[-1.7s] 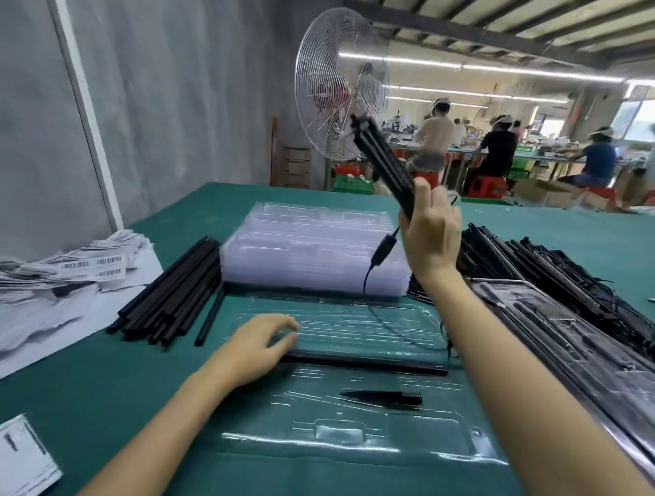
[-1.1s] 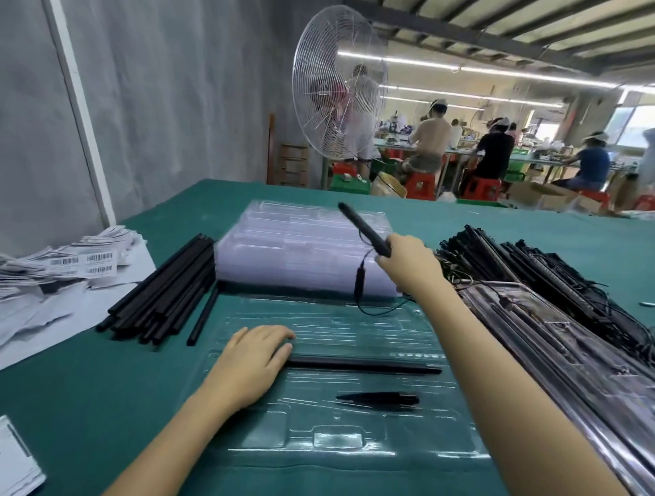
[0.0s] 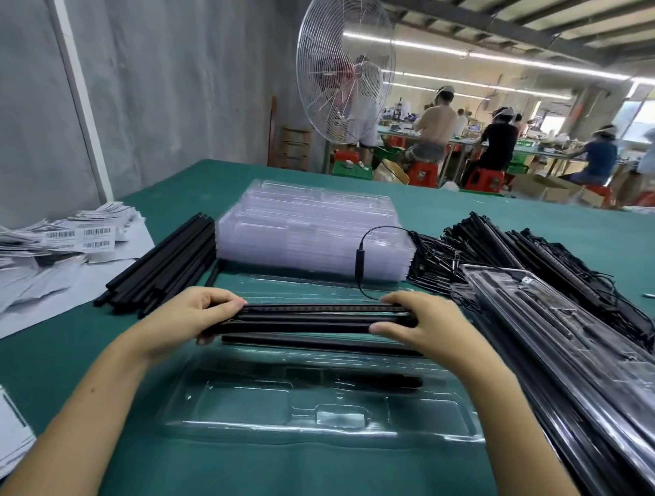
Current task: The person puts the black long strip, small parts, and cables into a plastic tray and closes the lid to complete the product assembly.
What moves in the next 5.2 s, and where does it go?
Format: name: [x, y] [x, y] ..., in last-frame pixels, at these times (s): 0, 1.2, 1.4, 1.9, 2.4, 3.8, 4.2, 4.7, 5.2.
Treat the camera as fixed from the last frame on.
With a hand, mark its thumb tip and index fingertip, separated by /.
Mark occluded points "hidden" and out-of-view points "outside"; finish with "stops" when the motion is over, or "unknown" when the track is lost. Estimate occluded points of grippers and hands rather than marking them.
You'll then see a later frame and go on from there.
black folding light bar with cable and controller: [312, 318] [319, 325] [314, 344] [321, 356] [322, 359] [339, 363] stops
left hand: [246, 303]/[254, 314] [236, 310]/[252, 303] [241, 336]/[254, 320] [250, 345]/[266, 324] [253, 353]/[269, 340] [247, 349]/[311, 331] [289, 352]/[312, 335] [289, 350]/[311, 330] [291, 347]/[313, 330]
right hand: [365, 324]/[373, 298] [410, 344]/[408, 337] [402, 362]/[387, 338] [409, 379]/[404, 345] [399, 363]/[404, 356] [435, 353]/[420, 359] [439, 353]/[430, 357] [412, 352]/[407, 352] [396, 355]/[408, 358]

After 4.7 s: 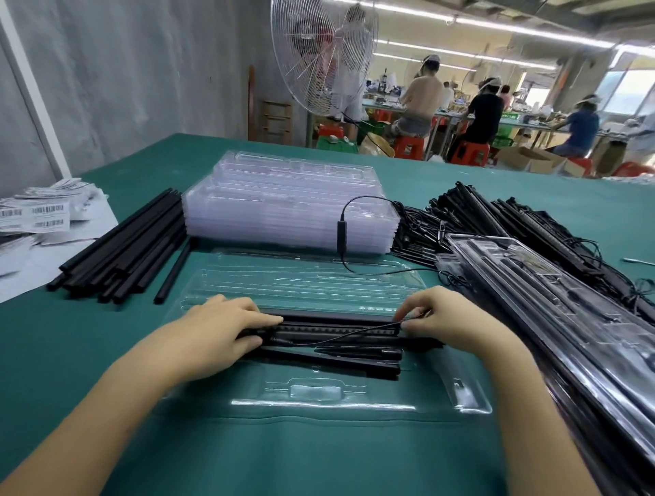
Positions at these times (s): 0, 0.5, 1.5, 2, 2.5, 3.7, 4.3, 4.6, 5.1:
black folding light bar with cable and controller: [322, 340] [323, 340] [319, 338] [316, 339] [315, 338] [310, 338] [308, 335] [306, 338] [313, 338]
left hand: [268, 328]/[291, 307] [269, 325]/[293, 306] [265, 337]/[268, 313] [262, 335]/[246, 319] [264, 338]/[259, 310] [269, 335]/[286, 333] [282, 329]/[261, 340] [282, 330]/[255, 342] [337, 337]/[288, 334]
right hand: [398, 324]/[392, 324] [382, 329]/[394, 331] [390, 316]/[410, 318] [387, 313]/[404, 315] [392, 309]/[403, 318] [449, 367]/[475, 375] [418, 405]/[435, 406] [464, 401]/[480, 400] [458, 363]/[478, 368]

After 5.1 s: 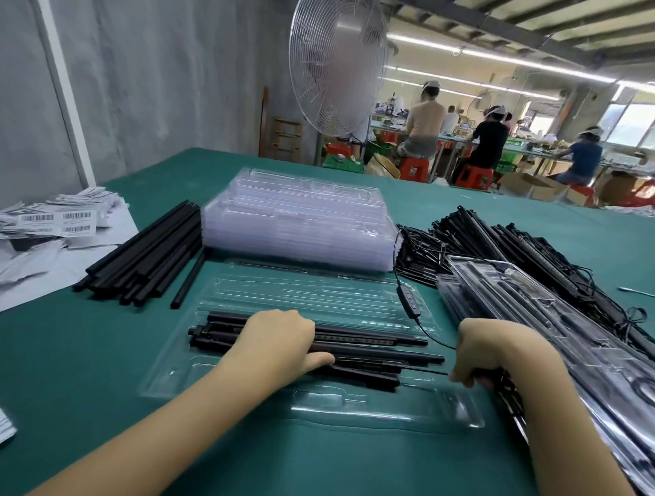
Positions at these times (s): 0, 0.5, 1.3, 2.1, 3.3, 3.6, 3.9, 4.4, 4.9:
black folding light bar with cable and controller: [317, 348] [320, 347] [324, 347] [319, 347] [315, 348] [296, 339] [296, 341] [298, 340] [305, 341]
left hand: [340, 348]/[294, 342] [331, 343]/[300, 334] [336, 344]/[301, 336] [325, 326]/[295, 330] [319, 332]/[291, 348] [374, 399]/[370, 364] [370, 388]/[385, 372] [384, 378]/[394, 354] [399, 389]/[415, 363]
right hand: [453, 378]/[471, 382] [452, 398]/[466, 397] [448, 452]/[411, 412] [365, 386]/[383, 384] [341, 371]/[354, 374] [364, 344]/[362, 363] [458, 331]/[452, 323] [489, 242]/[480, 242] [374, 156]/[357, 118]

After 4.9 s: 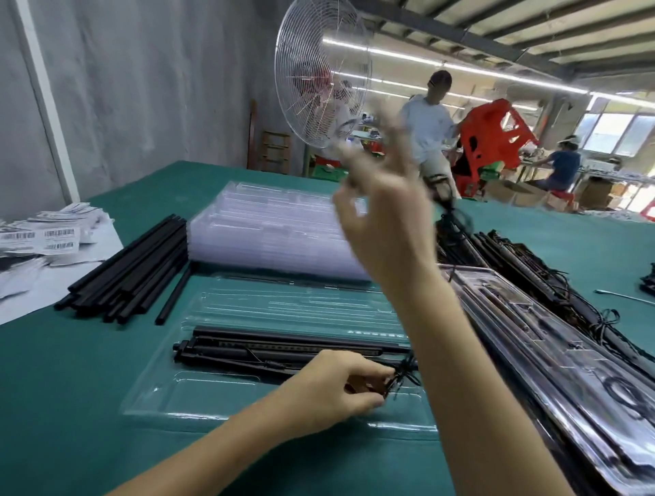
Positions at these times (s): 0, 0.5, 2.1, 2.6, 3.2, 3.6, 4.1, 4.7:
black folding light bar with cable and controller: [289, 353] [285, 361] [290, 358] [293, 361] [292, 358] [302, 356] [297, 358] [294, 349]
left hand: [384, 397]/[399, 371] [296, 286]/[286, 317] unknown
right hand: [351, 172]/[334, 137] [305, 281]/[285, 259] [365, 400]/[362, 400] [424, 260]/[428, 259] [381, 315]/[375, 310] [363, 332]/[356, 332] [398, 397]/[394, 401] [309, 411]/[306, 398]

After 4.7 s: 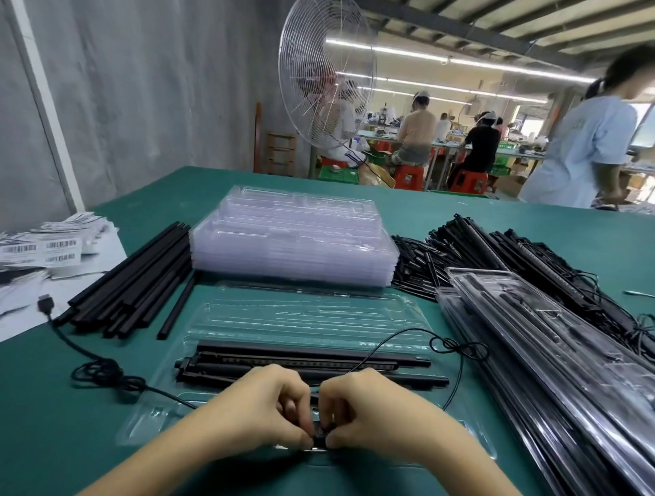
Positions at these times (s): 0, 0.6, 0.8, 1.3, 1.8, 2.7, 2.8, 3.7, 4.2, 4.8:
black folding light bar with cable and controller: [302, 368] [320, 368] [320, 372] [317, 386] [284, 377] [304, 386] [300, 386] [288, 381] [265, 375] [263, 376]
left hand: [312, 444]/[311, 437] [312, 437]/[308, 420] [310, 425]/[311, 419] [344, 353]/[333, 370] [420, 385]/[384, 346] [335, 364]/[346, 366] [341, 382]/[350, 385] [371, 418]/[360, 398] [375, 445]/[355, 384] [376, 430]/[351, 378]
right hand: [320, 437]/[316, 422] [346, 369]/[344, 370] [422, 329]/[398, 307] [421, 321]/[420, 326] [396, 286]/[398, 274] [483, 348]/[449, 349] [500, 354]/[461, 352] [448, 383]/[464, 396] [403, 405]/[381, 344] [389, 371]/[388, 352]

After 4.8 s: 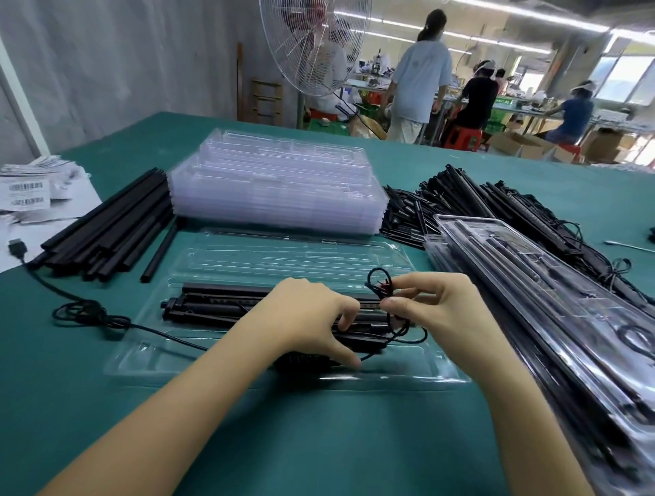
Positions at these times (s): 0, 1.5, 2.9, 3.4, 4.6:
black folding light bar with cable and controller: [251, 312] [273, 311] [278, 313] [283, 312] [288, 313]
left hand: [362, 360]/[338, 316] [376, 341]/[344, 306] [378, 340]/[345, 316] [362, 343]/[355, 341] [386, 362]/[385, 361]
right hand: [376, 305]/[375, 287] [400, 360]/[408, 356] [390, 359]/[404, 341] [385, 359]/[382, 352] [404, 255]/[420, 253]

